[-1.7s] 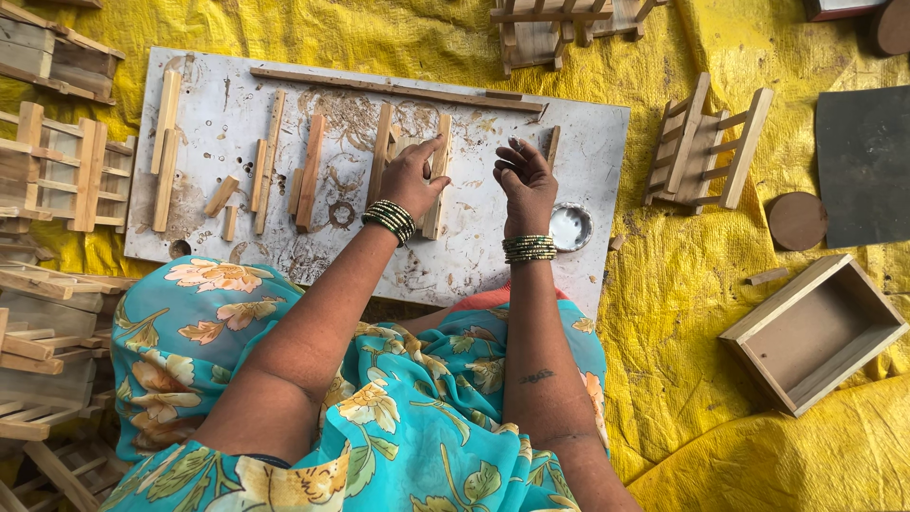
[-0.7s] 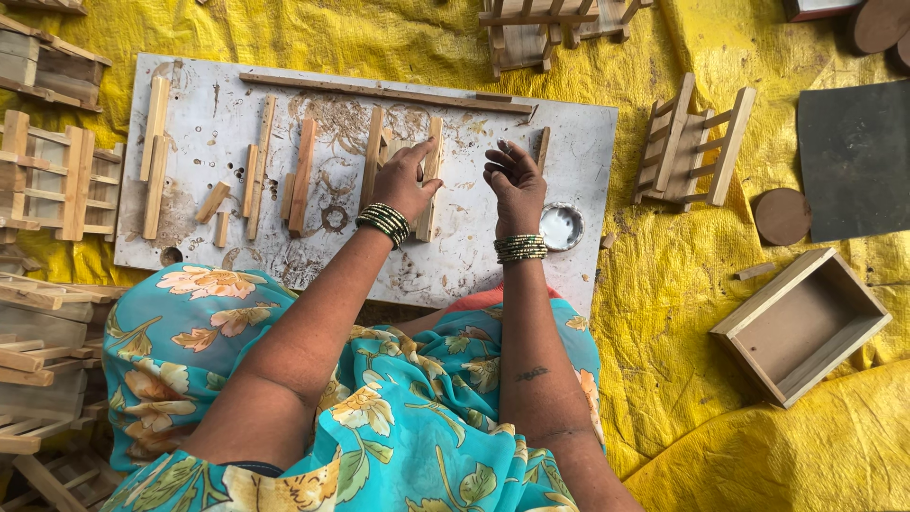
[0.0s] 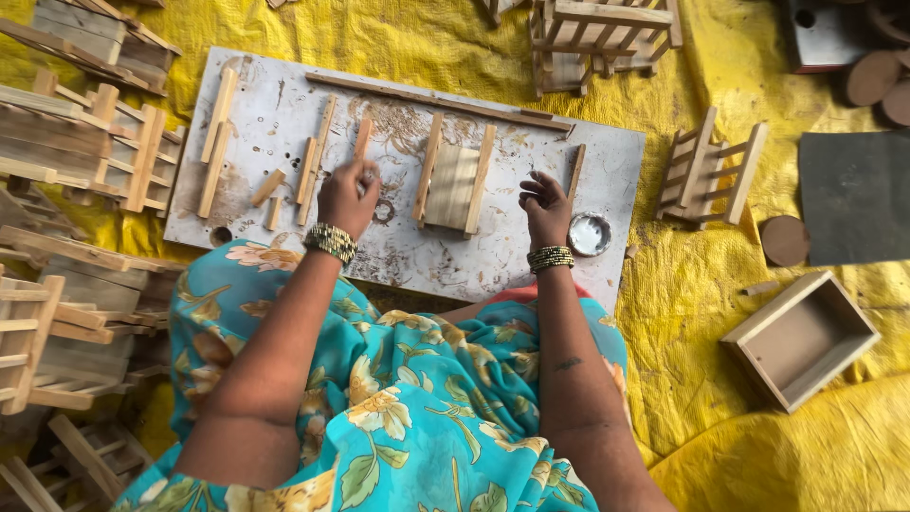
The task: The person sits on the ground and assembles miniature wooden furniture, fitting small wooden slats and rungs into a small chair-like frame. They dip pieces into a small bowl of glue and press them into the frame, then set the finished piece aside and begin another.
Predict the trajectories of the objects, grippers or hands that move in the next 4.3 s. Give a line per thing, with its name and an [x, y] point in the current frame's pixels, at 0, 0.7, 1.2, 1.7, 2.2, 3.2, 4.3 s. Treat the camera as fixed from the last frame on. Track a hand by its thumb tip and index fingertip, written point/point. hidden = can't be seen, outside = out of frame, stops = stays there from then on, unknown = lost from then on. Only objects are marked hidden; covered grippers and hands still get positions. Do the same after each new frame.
small wooden frame with two side rails: [455, 179] [455, 179] [463, 182] [461, 188] [463, 193] [659, 301] [692, 286]
left hand: [380, 182]/[375, 171] [428, 186]/[430, 189] [446, 208]/[449, 203] [455, 208]/[458, 199] [441, 203]/[446, 192] [587, 270]/[600, 257] [437, 265]/[448, 261]
right hand: [526, 193]/[531, 162] [506, 212]/[521, 171] [498, 236]/[521, 180] [496, 231]/[516, 188] [492, 224]/[510, 196] [650, 317]/[661, 284] [675, 300]/[708, 297]

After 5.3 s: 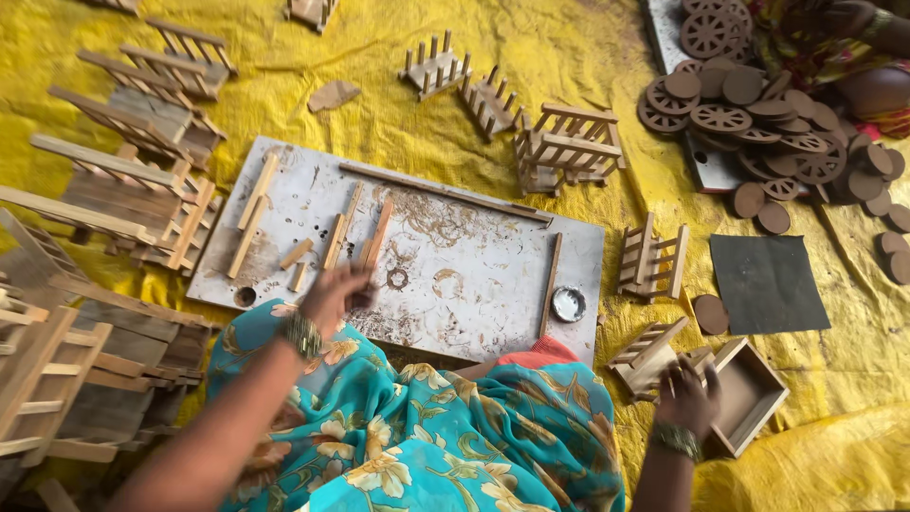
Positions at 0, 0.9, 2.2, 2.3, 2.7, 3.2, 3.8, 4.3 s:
wooden base with upright pegs: [435, 68] [433, 87] [422, 115] [429, 142] [445, 226] [459, 240] [470, 267] [464, 266]
left hand: [365, 276]/[371, 271] [422, 114]/[410, 108] [411, 153]/[398, 153] [418, 187]/[405, 186] [441, 260]/[430, 257] [464, 274]/[449, 271] [479, 314]/[463, 308] [421, 272]/[417, 275]
right hand: [701, 371]/[713, 360] [549, 312]/[564, 286] [532, 286]/[554, 266] [533, 284]/[553, 264] [520, 277]/[536, 252] [513, 276]/[531, 248] [494, 289]/[509, 253] [498, 287]/[514, 255]

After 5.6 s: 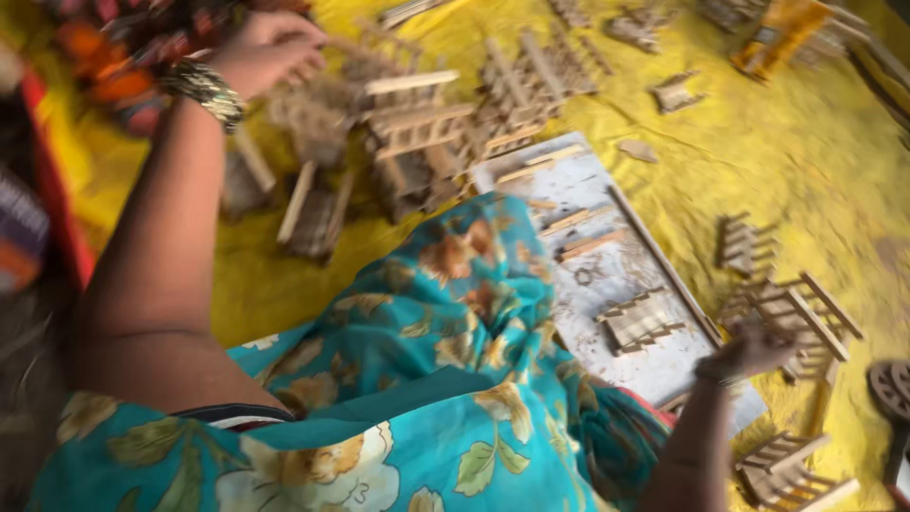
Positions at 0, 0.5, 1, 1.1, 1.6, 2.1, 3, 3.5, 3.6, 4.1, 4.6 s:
bundle of pale wooden slats: [415, 9] [415, 9] [415, 9] [415, 9] [415, 9] [426, 34] [439, 1] [513, 51] [537, 66] [773, 226] [692, 318]
left hand: [314, 40]/[324, 41] [296, 110]/[310, 103] [174, 133]/[176, 133] [179, 150]/[176, 142] [213, 245]/[219, 208] [206, 269]/[208, 242] [204, 264]/[209, 240] [194, 221]/[203, 197] [192, 205]/[204, 186] [270, 147]/[272, 122] [612, 307]/[631, 338]
right hand: [781, 316]/[821, 313] [807, 309]/[848, 284] [580, 92]/[592, 52] [514, 36]/outside [473, 8]/outside [427, 53]/[410, 26] [436, 6]/outside unknown

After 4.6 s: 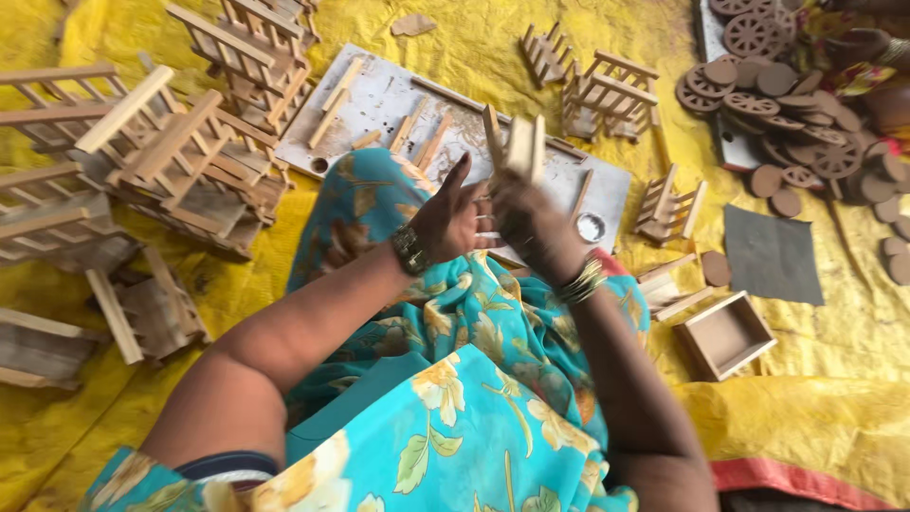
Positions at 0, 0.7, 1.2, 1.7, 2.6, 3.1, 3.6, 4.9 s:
bundle of pale wooden slats: [516, 149] [427, 113] [419, 136] [423, 140] [423, 140] [423, 140] [408, 120] [350, 119]
thin tan wooden slat: hidden hidden [402, 95] [376, 111] [376, 111] [376, 111] [376, 111] [440, 153]
left hand: [460, 182]/[491, 194] [442, 136]/[427, 116] [416, 124]/[398, 110] [362, 134]/[353, 123] [455, 204]/[444, 196] [421, 173]/[402, 160] [403, 146]/[400, 148] [436, 180]/[426, 173]
right hand: [509, 226]/[506, 191] [517, 224]/[536, 186] [504, 237]/[512, 202] [512, 236]/[521, 202] [511, 234]/[517, 205] stops

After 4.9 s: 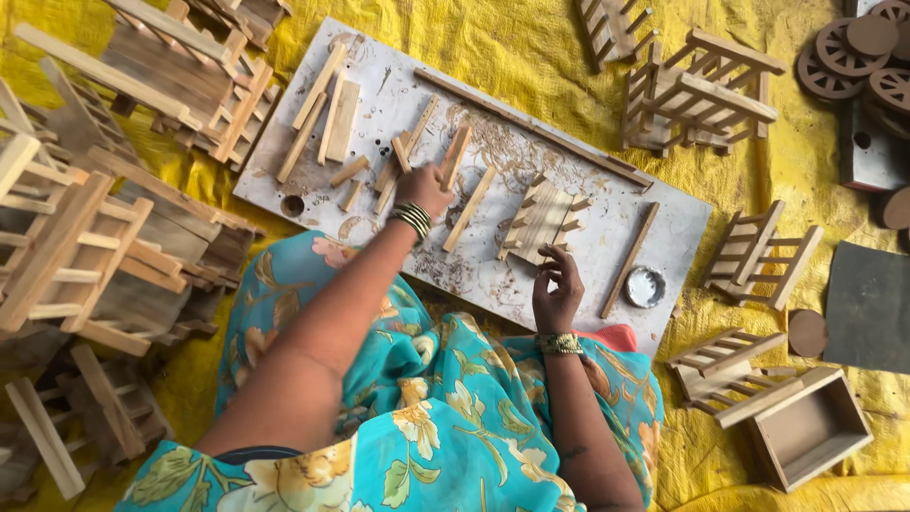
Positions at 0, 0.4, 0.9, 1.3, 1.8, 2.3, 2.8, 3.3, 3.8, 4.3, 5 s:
thin tan wooden slat: [456, 158] [466, 180] [463, 190] [464, 190] [463, 191] [461, 188] [456, 186] [455, 182] [429, 187] [461, 183] [466, 194]
left hand: [452, 189]/[439, 180] [448, 219]/[445, 196] [442, 208]/[447, 199] [451, 214]/[447, 209] [463, 235]/[445, 210] [462, 231]/[442, 207] [436, 218]/[434, 204] [446, 212]/[436, 191] [434, 201]/[429, 203] [463, 202]/[454, 200] [469, 210]/[459, 205]
right hand: [546, 270]/[548, 246] [545, 270]/[542, 247] [546, 271]/[540, 248] [545, 272]/[539, 249] [544, 272]/[540, 250] [543, 271]/[540, 250] [550, 274]/[554, 249] [564, 272]/[568, 248] [699, 307]/[698, 272] [647, 314]/[650, 280] [662, 309]/[670, 279]

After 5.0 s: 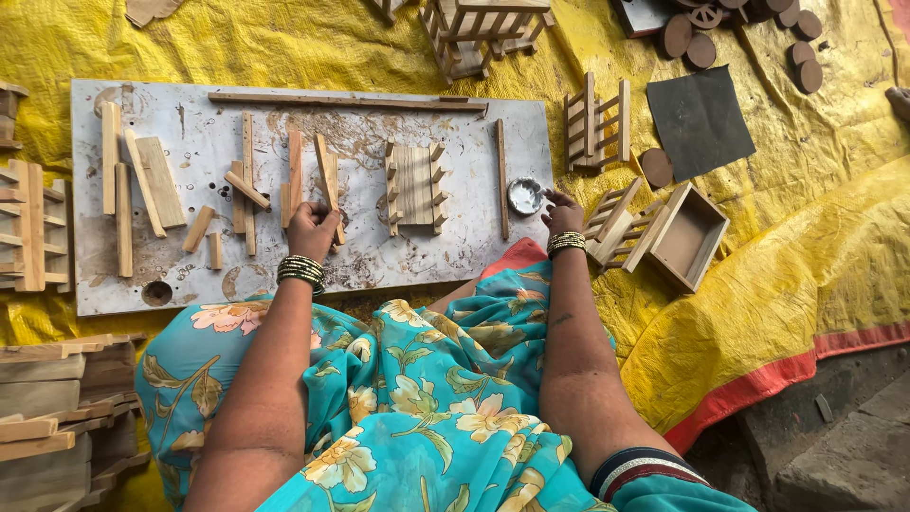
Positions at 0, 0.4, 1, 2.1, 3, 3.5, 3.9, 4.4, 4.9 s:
thin tan wooden slat: [330, 189] [336, 191] [357, 186] [362, 184] stops
left hand: [342, 203]/[331, 203] [351, 206]/[339, 206] [366, 209]/[353, 206] [370, 211]/[360, 208] [371, 210]/[359, 206] stops
right hand: [547, 204]/[541, 177] [551, 204]/[537, 181] [441, 154]/[413, 144] [432, 164]/[404, 144] [446, 168]/[415, 157] [442, 182]/[405, 175] [446, 190]/[405, 173] [441, 192]/[410, 169] [440, 190]/[406, 176]

